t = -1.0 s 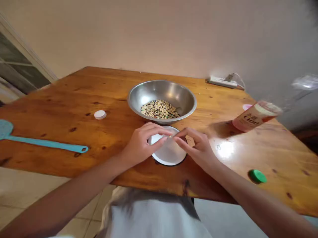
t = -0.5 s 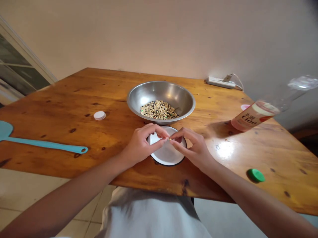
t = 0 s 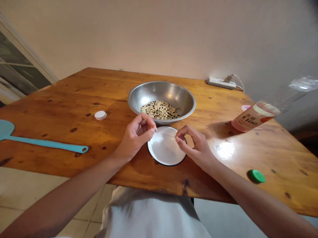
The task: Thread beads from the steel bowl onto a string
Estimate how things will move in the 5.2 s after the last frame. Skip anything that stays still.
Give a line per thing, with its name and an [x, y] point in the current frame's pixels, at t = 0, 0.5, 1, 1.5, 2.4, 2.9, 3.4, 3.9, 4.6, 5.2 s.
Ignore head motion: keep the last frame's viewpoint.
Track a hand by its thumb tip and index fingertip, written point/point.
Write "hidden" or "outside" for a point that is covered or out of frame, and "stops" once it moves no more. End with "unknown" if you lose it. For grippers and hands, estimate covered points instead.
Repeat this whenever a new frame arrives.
thin clear string: [167, 136] [168, 137] [170, 138] [170, 140] [171, 138] [179, 133] [172, 137] stops
small cream bead: hidden hidden hidden hidden hidden [161, 125] [162, 131] [162, 132] [162, 131] [164, 134]
left hand: [157, 130]/[152, 128] [159, 132]/[151, 133] [153, 96]/[153, 94] [157, 119]/[159, 117] [166, 100]/[165, 106] [162, 125]/[167, 119] [163, 131]/[157, 131] [162, 131]/[157, 132] [161, 131]/[157, 131] [163, 135]/[162, 127]
right hand: [177, 138]/[179, 141] [176, 139]/[176, 142] [177, 138]/[179, 145] [175, 140]/[177, 145] [177, 138]/[178, 144] [184, 131]/[183, 138] [179, 138]/[181, 144] stops

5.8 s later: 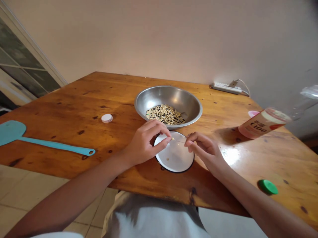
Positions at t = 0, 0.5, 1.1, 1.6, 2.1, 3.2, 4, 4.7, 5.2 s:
small cream bead: [173, 139] [176, 144] [179, 146] hidden hidden hidden hidden hidden hidden
left hand: [169, 138]/[170, 138] [172, 144]/[174, 148] [173, 145]/[175, 150] [170, 142]/[173, 146] [172, 143]/[174, 146] [161, 123]/[163, 127] [167, 115]/[170, 116] [165, 111]/[167, 112] [163, 133]/[165, 132]
right hand: [187, 142]/[187, 148] [184, 144]/[186, 151] [181, 147]/[181, 149] [180, 146]/[180, 148] [181, 146]/[181, 151] [182, 145]/[182, 151] [181, 146]/[182, 151] [181, 146]/[182, 152] [182, 143]/[182, 149]

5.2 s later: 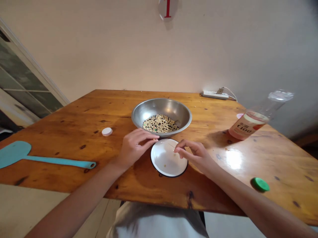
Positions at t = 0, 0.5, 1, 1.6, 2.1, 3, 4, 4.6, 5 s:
thin clear string: [172, 149] [170, 150] [170, 150] [169, 151] [168, 153] stops
small cream bead: [158, 139] [162, 145] [163, 145] [164, 147] [165, 149] [169, 155] hidden hidden hidden
left hand: [158, 141]/[159, 140] [163, 146]/[162, 147] [163, 145]/[163, 146] [164, 148]/[165, 147] [165, 151]/[169, 146] [167, 156]/[165, 155] [164, 122]/[167, 125] [169, 132]/[169, 133] [173, 127]/[167, 138]
right hand: [176, 149]/[176, 154] [175, 152]/[178, 159] [176, 152]/[178, 159] [174, 155]/[178, 160] [171, 155]/[171, 157] [171, 155]/[170, 155] [173, 154]/[175, 158] stops

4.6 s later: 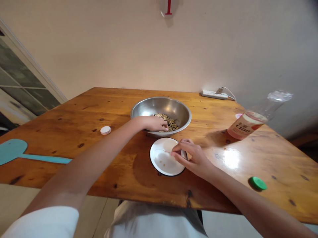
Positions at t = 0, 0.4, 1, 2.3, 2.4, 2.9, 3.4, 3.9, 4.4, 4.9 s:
thin clear string: [167, 152] [167, 153] [167, 153] [172, 145] stops
left hand: [169, 131]/[168, 133] [173, 126]/[167, 137] [160, 132]/[163, 135] [160, 140]/[161, 135] [160, 140]/[159, 136] [161, 142]/[159, 142] stops
right hand: [172, 152]/[173, 157] [172, 153]/[174, 157] [172, 153]/[173, 157] [178, 146]/[178, 151] [177, 146]/[178, 152] [177, 147]/[179, 153] stops

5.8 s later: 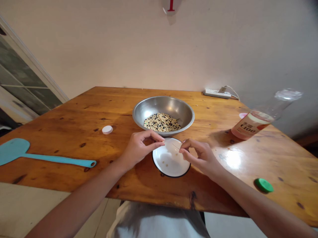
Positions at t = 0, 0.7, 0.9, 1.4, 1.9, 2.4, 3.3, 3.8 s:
small cream bead: [164, 142] [165, 143] [166, 145] [167, 144] [169, 147] stops
left hand: [165, 144]/[162, 142] [166, 145]/[163, 143] [167, 147]/[164, 146] [167, 146]/[167, 145] [169, 149]/[170, 146] [166, 149]/[160, 145] [168, 149]/[160, 146] [168, 150]/[163, 146]

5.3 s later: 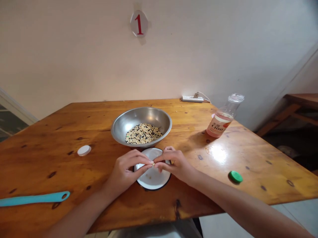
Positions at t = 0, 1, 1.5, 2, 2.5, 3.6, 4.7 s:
thin clear string: [154, 164] [153, 162] [155, 159] [154, 160] [153, 160] [155, 156] [154, 157]
left hand: [151, 164]/[153, 166] [147, 166]/[149, 166] [142, 143]/[143, 145] [139, 139]/[143, 138] [140, 138]/[141, 138] [140, 132]/[143, 134] [142, 140]/[144, 142]
right hand: [153, 165]/[152, 166] [154, 167]/[151, 165] [156, 159]/[161, 165] [155, 162]/[162, 168] [155, 163]/[161, 168] [157, 158]/[162, 164] [157, 159]/[161, 165]

